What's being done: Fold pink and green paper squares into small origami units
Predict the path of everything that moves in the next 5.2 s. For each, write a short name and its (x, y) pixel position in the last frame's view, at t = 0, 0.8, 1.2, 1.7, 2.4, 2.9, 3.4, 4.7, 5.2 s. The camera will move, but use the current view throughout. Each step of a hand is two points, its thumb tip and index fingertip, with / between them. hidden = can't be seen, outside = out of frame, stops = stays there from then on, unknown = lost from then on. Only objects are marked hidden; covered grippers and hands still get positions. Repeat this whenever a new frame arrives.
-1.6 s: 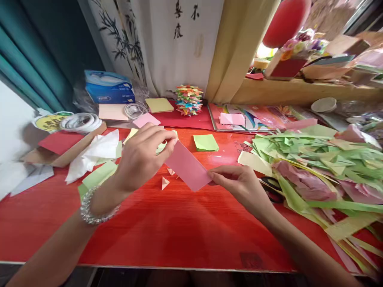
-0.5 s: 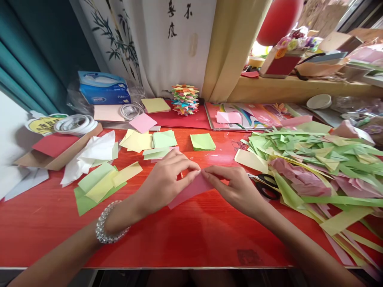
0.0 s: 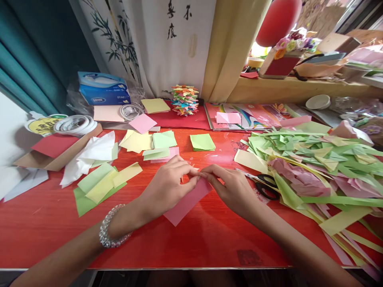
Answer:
pink paper sheet: (187, 201) (203, 178) (210, 162) (187, 208) (187, 208) (198, 189) (214, 163) (206, 183) (199, 197)
left hand: (199, 176)/(201, 180) (190, 175)/(182, 184) (178, 167)/(173, 176) (200, 180)/(200, 184) (197, 181)/(197, 188) (191, 179)/(188, 187) (167, 176)/(167, 188) (176, 179)/(170, 190) (203, 189)/(206, 190)
right hand: (204, 174)/(202, 179) (222, 155)/(219, 160) (233, 147)/(233, 156) (206, 174)/(206, 183) (207, 174)/(206, 180) (221, 160)/(220, 167) (230, 152)/(230, 158) (232, 158)/(235, 167) (207, 182)/(209, 194)

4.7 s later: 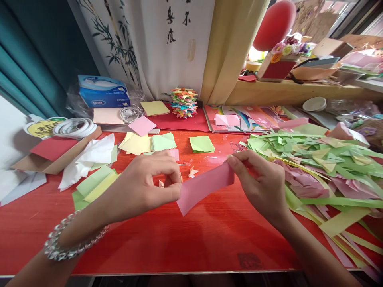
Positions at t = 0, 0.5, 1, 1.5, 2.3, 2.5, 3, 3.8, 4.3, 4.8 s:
pink paper sheet: (205, 186) (199, 200) (201, 196) (228, 162) (206, 189) (210, 188) (203, 190) (207, 211) (210, 183) (206, 201)
left hand: (176, 182)/(170, 193) (203, 191)/(205, 193) (188, 185)/(185, 197) (163, 159)/(160, 174) (218, 211)/(208, 167) (219, 209)/(210, 165) (202, 176)/(200, 161) (201, 183)/(198, 189) (199, 217)/(206, 209) (208, 215)/(207, 187)
right hand: (231, 160)/(234, 169) (206, 185)/(209, 196) (226, 169)/(225, 178) (260, 142)/(259, 158) (204, 176)/(208, 156) (206, 179)/(208, 155) (214, 167)/(206, 175) (202, 179)/(196, 190) (224, 226)/(210, 215) (212, 208)/(205, 184)

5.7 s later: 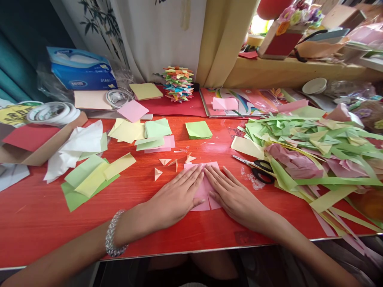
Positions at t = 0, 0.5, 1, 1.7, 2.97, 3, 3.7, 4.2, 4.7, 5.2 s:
pink paper sheet: (204, 187) (203, 187) (200, 189) (199, 194) (188, 146) (187, 146) (193, 149) (193, 151) (194, 157) (194, 159)
pink paper half-sheet strip: hidden hidden (214, 189) (215, 192) (235, 196) stops
left hand: (203, 201)/(205, 174) (203, 199)/(202, 172) (204, 199)/(202, 170) (200, 202)/(200, 175) (181, 145)/(172, 129) (178, 143)/(170, 128) (191, 155)/(188, 144) (199, 168)/(198, 136) (190, 155)/(190, 150) (190, 156)/(190, 152)
right hand: (211, 193)/(204, 171) (211, 189)/(204, 169) (211, 190)/(208, 166) (213, 194)/(205, 172) (195, 155)/(190, 161) (195, 157)/(190, 161) (199, 155)/(191, 156) (205, 148)/(191, 156) (200, 156)/(198, 161) (202, 156)/(198, 160)

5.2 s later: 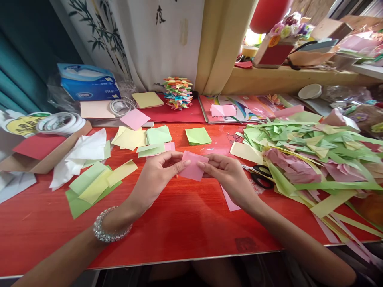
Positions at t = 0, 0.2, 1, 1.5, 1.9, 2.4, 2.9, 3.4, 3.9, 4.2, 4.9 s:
pink paper sheet: (193, 166) (193, 166) (193, 172) (197, 190) (197, 190) (208, 171) (193, 187) (199, 183) (198, 180) (193, 185) (196, 174)
left hand: (190, 163)/(190, 159) (191, 163)/(189, 159) (187, 158)/(188, 161) (196, 171)/(196, 175) (197, 172)/(197, 177) (187, 167)/(188, 174) (192, 171)/(195, 177) (191, 173)/(189, 181) (192, 171)/(194, 170) (191, 174)/(192, 180) (187, 170)/(191, 171)
right hand: (201, 163)/(197, 166) (202, 160)/(197, 165) (201, 162)/(198, 169) (194, 169)/(191, 171) (195, 169)/(196, 174) (213, 151)/(216, 160) (197, 168)/(201, 176) (202, 164)/(205, 172) (202, 164)/(205, 172) (196, 171)/(196, 170) (206, 163)/(207, 168)

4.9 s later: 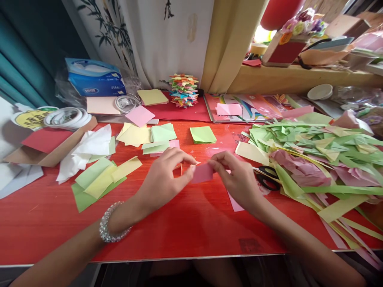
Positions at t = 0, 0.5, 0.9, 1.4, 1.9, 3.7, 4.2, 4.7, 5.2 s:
pink paper sheet: (202, 173) (197, 187) (199, 177) (197, 182) (197, 180) (204, 160) (203, 163) (201, 163) (199, 166)
left hand: (193, 168)/(197, 169) (195, 174)/(193, 182) (194, 171)/(196, 171) (193, 173)/(191, 181) (196, 172)/(197, 173) unknown
right hand: (211, 162)/(212, 166) (205, 168)/(206, 174) (207, 166)/(207, 171) (207, 166)/(207, 172) (204, 169)/(205, 174) (214, 154)/(213, 150) (219, 152)/(214, 158) (214, 152)/(211, 157) (207, 162)/(207, 169)

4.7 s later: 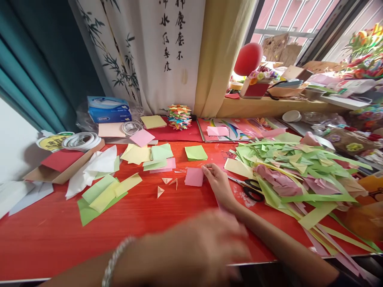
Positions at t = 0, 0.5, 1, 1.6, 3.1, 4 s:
pink paper sheet: (194, 177) (192, 179) (196, 181) (197, 191) (193, 214) (197, 221)
left hand: (230, 235)/(242, 238) (191, 172)/(193, 167) (189, 171)/(192, 167) (196, 180)/(196, 181) (190, 247)/(202, 230) (187, 229)/(193, 216)
right hand: (204, 168)/(203, 172) (198, 176)/(199, 182) (202, 173)/(200, 176) (198, 181)/(194, 186) (205, 224)/(198, 210) (209, 228)/(202, 208)

